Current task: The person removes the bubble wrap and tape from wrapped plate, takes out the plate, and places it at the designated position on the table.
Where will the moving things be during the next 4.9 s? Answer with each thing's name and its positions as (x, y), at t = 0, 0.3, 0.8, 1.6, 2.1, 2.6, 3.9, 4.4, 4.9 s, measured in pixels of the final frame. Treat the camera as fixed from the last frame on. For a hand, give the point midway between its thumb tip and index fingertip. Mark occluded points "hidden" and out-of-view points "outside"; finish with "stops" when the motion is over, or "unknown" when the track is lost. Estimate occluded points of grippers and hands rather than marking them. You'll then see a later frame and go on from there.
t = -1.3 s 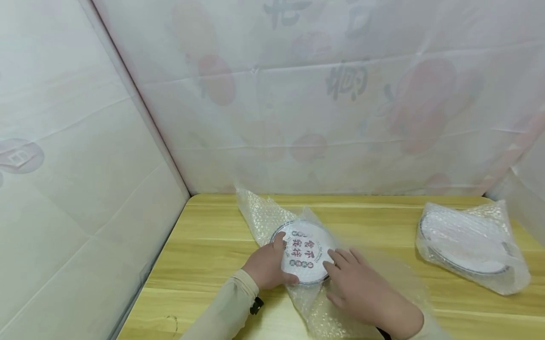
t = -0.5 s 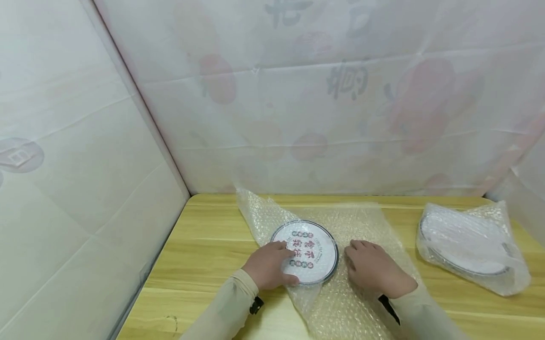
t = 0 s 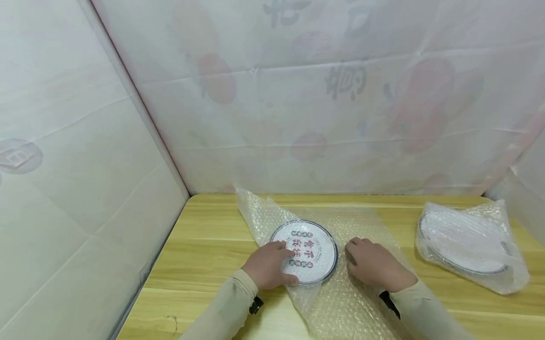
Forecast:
left hand: (303, 271) (303, 271) (303, 270) (303, 270) (303, 270) (304, 270) (349, 321) (337, 308) (331, 293)

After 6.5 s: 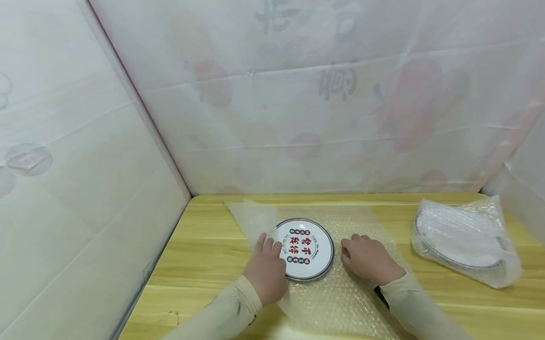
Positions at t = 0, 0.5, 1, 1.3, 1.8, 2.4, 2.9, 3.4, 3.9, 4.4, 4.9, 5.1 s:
clear bubble wrap sheet: (313, 263) (301, 262) stops
left hand: (285, 280) (265, 283) (260, 283) (266, 271) (240, 309) (271, 256) (271, 260) stops

